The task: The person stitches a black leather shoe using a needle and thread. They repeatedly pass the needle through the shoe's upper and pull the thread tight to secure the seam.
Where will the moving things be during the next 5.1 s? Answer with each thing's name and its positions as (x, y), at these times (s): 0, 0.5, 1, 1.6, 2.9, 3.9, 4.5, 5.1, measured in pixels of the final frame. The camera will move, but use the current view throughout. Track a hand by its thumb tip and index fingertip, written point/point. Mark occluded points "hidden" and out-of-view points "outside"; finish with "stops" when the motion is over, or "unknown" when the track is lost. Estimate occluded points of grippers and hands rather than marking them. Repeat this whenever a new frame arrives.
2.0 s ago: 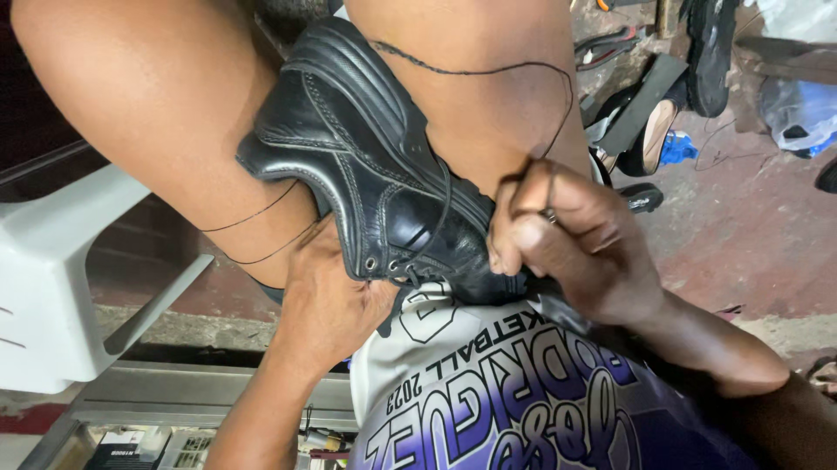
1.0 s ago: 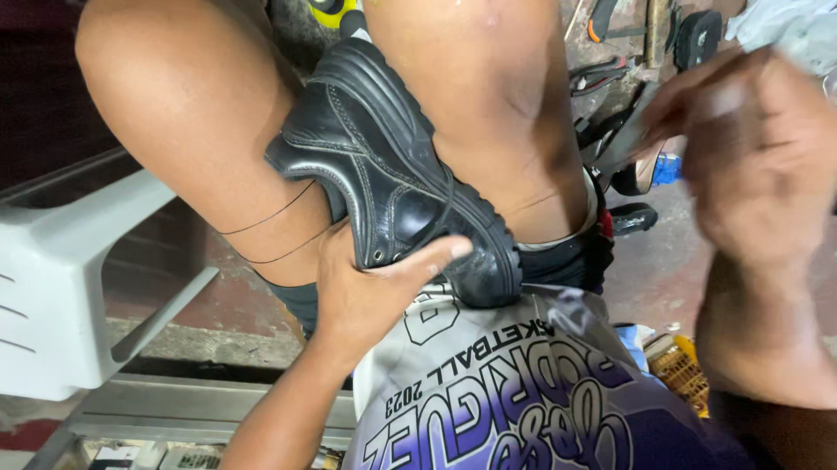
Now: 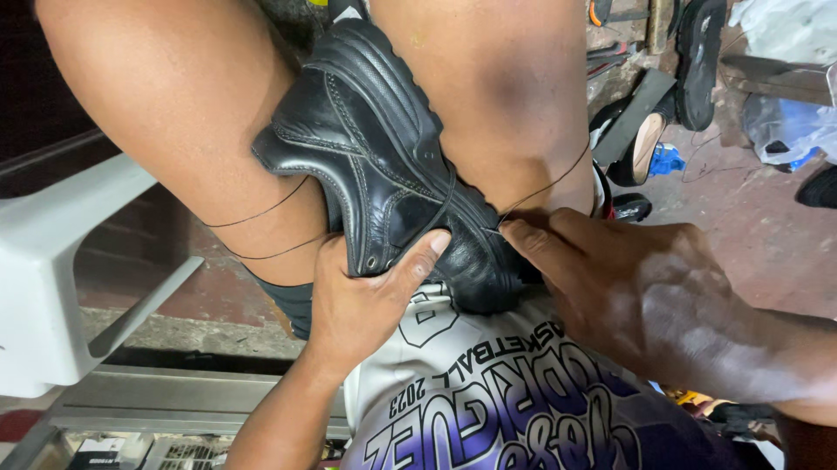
black leather shoe: (390, 170) (390, 171) (401, 181) (403, 181) (400, 182) (394, 174) (392, 165) (392, 160)
stitching awl needle: (500, 231) (502, 234) (504, 237) (540, 229) (498, 230) (566, 202) (555, 218) (635, 236)
black thread: (549, 183) (549, 183) (242, 300) (250, 253) (272, 259) (531, 203) (525, 219) (544, 243)
left hand: (441, 241)/(438, 235) (451, 240)/(444, 234) (176, 292)/(191, 298) (349, 295)/(331, 296) (416, 258)/(416, 250) (336, 273)/(319, 250) (525, 239)/(525, 211) (495, 259)/(514, 163)
right hand: (569, 271)/(521, 220) (520, 255)/(494, 228) (516, 243)/(528, 244) (520, 241)/(526, 223) (520, 262)/(517, 222) (600, 215)/(677, 210) (560, 235)/(605, 209) (586, 259)/(595, 256)

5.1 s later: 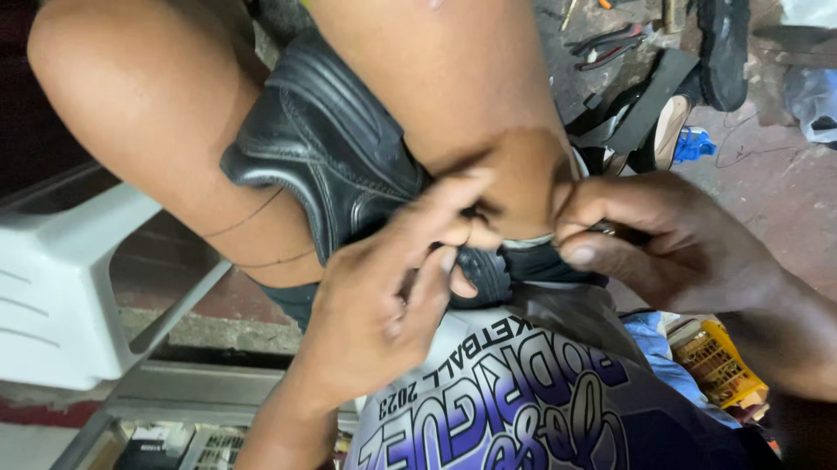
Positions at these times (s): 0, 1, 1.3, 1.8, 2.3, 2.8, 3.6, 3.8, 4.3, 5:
black leather shoe: (347, 163) (347, 163) (347, 163) (355, 185) (363, 193) (350, 186) (360, 180) (358, 180) (360, 182) (343, 192)
stitching awl needle: (602, 228) (507, 246) (554, 225) (515, 230) (524, 225) (509, 227) (531, 230) (492, 225) (518, 223) (463, 205)
black thread: (523, 239) (487, 260) (512, 206) (284, 261) (215, 235) (218, 228) (253, 264) (250, 266) (502, 223) (528, 125)
left hand: (456, 256)/(463, 160) (490, 272)/(445, 164) (337, 263)/(327, 228) (265, 270)/(251, 276) (275, 275)/(272, 285) (341, 286)/(301, 306) (381, 261)/(373, 233) (367, 254)/(365, 237) (385, 263)/(377, 226) (359, 280)/(368, 228)
right hand: (552, 253)/(563, 251) (528, 226)/(506, 198) (525, 261)/(505, 191) (455, 271)/(466, 194) (468, 255)/(478, 183) (451, 267)/(459, 191) (508, 292)/(495, 173) (481, 284)/(481, 193) (517, 222)/(510, 243) (424, 207)/(450, 223)

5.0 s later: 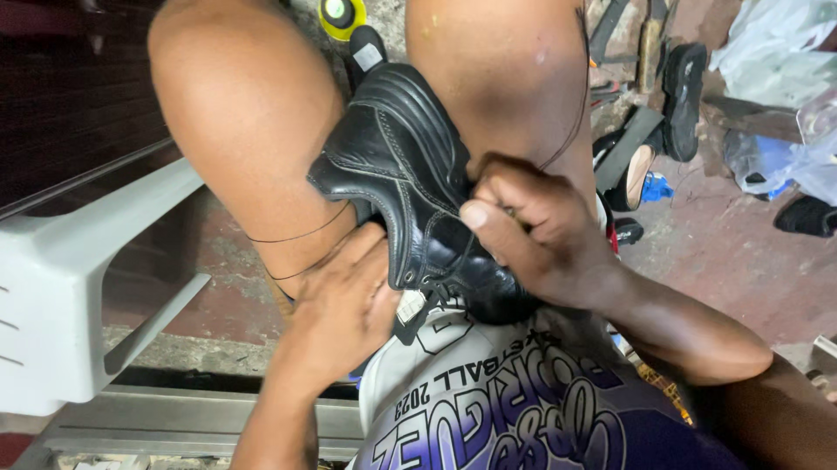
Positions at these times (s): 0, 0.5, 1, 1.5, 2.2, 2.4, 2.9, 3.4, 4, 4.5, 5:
stitching awl needle: (507, 215) (511, 232) (514, 245) (502, 234) (500, 236) (500, 236) (534, 230) (536, 233) (502, 238) (534, 216) (570, 193)
black thread: (565, 150) (535, 185) (555, 188) (555, 188) (289, 273) (249, 287) (268, 285) (285, 228) (299, 227) (300, 222) (539, 198)
left hand: (397, 284)/(409, 235) (439, 242)/(435, 228) (436, 241)/(438, 232) (447, 249)/(446, 240) (373, 279)/(374, 268) (198, 307)/(212, 316) (366, 311)/(353, 294) (334, 266)/(356, 272) (421, 270)/(420, 263) (422, 259)/(410, 269) (418, 270)/(425, 246)
right hand: (472, 215)/(493, 231) (757, 128)/(703, 146) (550, 261)/(522, 238) (562, 264)/(523, 230) (511, 230)/(525, 237) (516, 241)/(522, 237) (516, 242)/(521, 225) (515, 244)/(522, 226) (516, 247)/(524, 240) (529, 235)/(530, 236) (555, 216)/(618, 188)

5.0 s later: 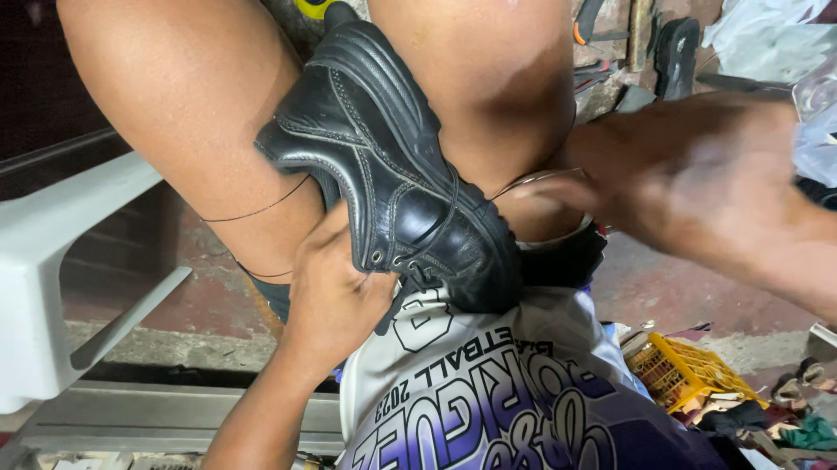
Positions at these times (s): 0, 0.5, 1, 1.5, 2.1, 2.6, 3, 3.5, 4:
black leather shoe: (390, 172) (385, 154) (385, 154) (385, 154) (385, 154) (395, 200) (383, 184) (383, 177) (395, 178)
stitching awl needle: (556, 174) (584, 210) (530, 213) (476, 217) (518, 241) (531, 241) (524, 228) (514, 221) (507, 228)
black thread: (523, 180) (509, 207) (491, 202) (495, 258) (502, 254) (269, 206) (253, 210) (280, 250) (262, 262)
left hand: (391, 259)/(398, 234) (507, 274)/(488, 239) (457, 223)/(456, 180) (521, 269)/(466, 127) (513, 265)/(470, 148) (355, 282)/(340, 276) (363, 279)/(342, 257) (255, 260)/(219, 246) (385, 252)/(389, 227)
right hand: (540, 199)/(608, 168) (560, 229)/(623, 210) (502, 221)/(511, 201) (481, 209)/(494, 205) (534, 221)/(508, 181) (504, 272)/(492, 200) (468, 259)/(476, 189) (464, 256)/(472, 178) (497, 275)/(499, 184)

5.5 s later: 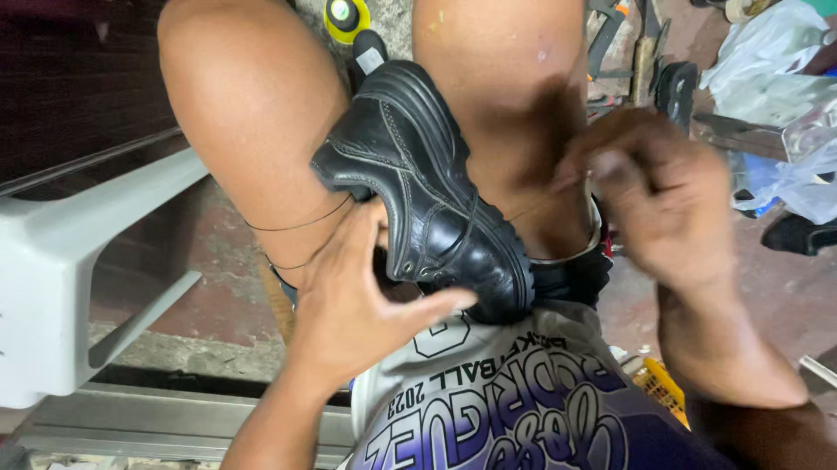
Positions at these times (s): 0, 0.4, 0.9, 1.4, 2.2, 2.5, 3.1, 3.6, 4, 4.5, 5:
black leather shoe: (421, 196) (433, 192) (432, 185) (421, 182) (423, 200) (428, 199) (422, 200) (428, 192) (424, 191) (424, 194) (431, 172)
stitching awl needle: (586, 180) (542, 204) (500, 227) (506, 226) (515, 225) (518, 223) (496, 227) (504, 229) (539, 214) (582, 197) (551, 227)
black thread: (530, 209) (536, 209) (591, 180) (591, 180) (309, 283) (278, 274) (297, 222) (311, 218) (308, 218) (535, 210) (543, 222)
left hand: (454, 289)/(395, 208) (450, 228)/(449, 220) (451, 233)/(453, 227) (455, 231)/(451, 228) (169, 325)/(150, 319) (369, 282)/(354, 284) (397, 254)/(409, 240) (426, 259)/(420, 253) (420, 259)/(413, 257) (372, 254)/(361, 226) (542, 234)/(546, 210)
right hand: (601, 151)/(589, 170) (590, 216)/(565, 199) (544, 251)/(522, 221) (525, 255)/(510, 230) (517, 239)/(516, 218) (520, 239)/(517, 214) (519, 239)/(516, 227) (523, 235)/(518, 222) (524, 219)/(523, 209) (587, 216)/(657, 199) (570, 245)/(605, 231)

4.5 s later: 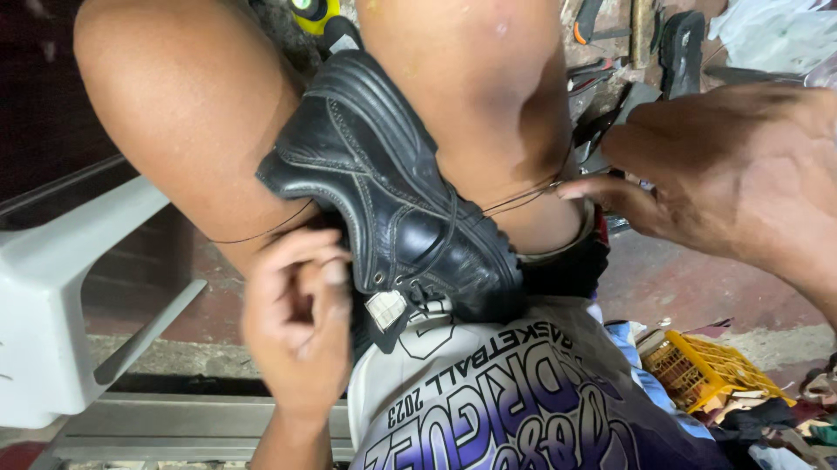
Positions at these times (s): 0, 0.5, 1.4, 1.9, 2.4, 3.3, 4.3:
black leather shoe: (390, 193) (389, 171) (373, 175) (373, 175) (373, 175) (394, 197) (404, 197)
stitching awl needle: (565, 184) (537, 217) (511, 221) (493, 194) (542, 231) (511, 236) (523, 226)
black thread: (521, 198) (528, 211) (484, 229) (481, 271) (501, 259) (270, 272) (294, 252)
left hand: (336, 263)/(323, 233) (517, 231)/(519, 205) (454, 238)/(451, 148) (507, 286)/(453, 147) (510, 276)/(440, 142) (208, 281)/(201, 335) (310, 416)/(320, 401)
right hand: (570, 205)/(649, 182) (558, 235)/(596, 217) (515, 233)/(525, 209) (512, 194)/(511, 177) (568, 208)/(550, 197) (453, 265)/(467, 197) (495, 240)/(486, 185)

